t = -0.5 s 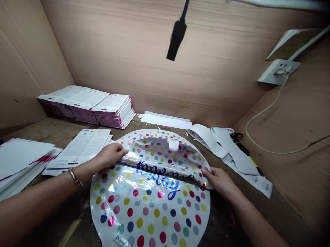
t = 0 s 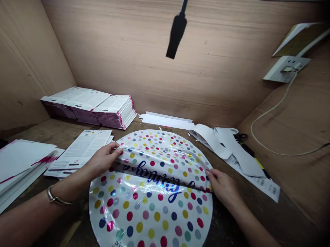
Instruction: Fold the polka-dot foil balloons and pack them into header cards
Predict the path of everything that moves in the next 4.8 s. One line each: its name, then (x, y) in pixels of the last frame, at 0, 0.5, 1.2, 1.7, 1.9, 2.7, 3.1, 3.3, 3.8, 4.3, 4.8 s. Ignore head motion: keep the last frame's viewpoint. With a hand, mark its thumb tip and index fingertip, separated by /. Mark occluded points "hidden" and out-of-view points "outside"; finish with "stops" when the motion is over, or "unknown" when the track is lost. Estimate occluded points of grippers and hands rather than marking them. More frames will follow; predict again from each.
polka-dot happy birthday foil balloon: (163, 163) (163, 166) (165, 162) (167, 166) (165, 165) (167, 165) (165, 161) (177, 170) (161, 213) (155, 209) (160, 166)
left hand: (124, 151)/(121, 156) (119, 159)/(116, 162) (125, 152)/(123, 150) (170, 200)/(175, 179) unknown
right hand: (206, 170)/(207, 179) (205, 172)/(207, 181) (206, 170)/(209, 178) (181, 198)/(180, 175) (209, 207)/(212, 187) (190, 197)/(183, 180) (216, 190)/(206, 182) (214, 216)/(204, 213) (195, 219)/(184, 195) (189, 198)/(181, 189) (187, 173)/(190, 183)

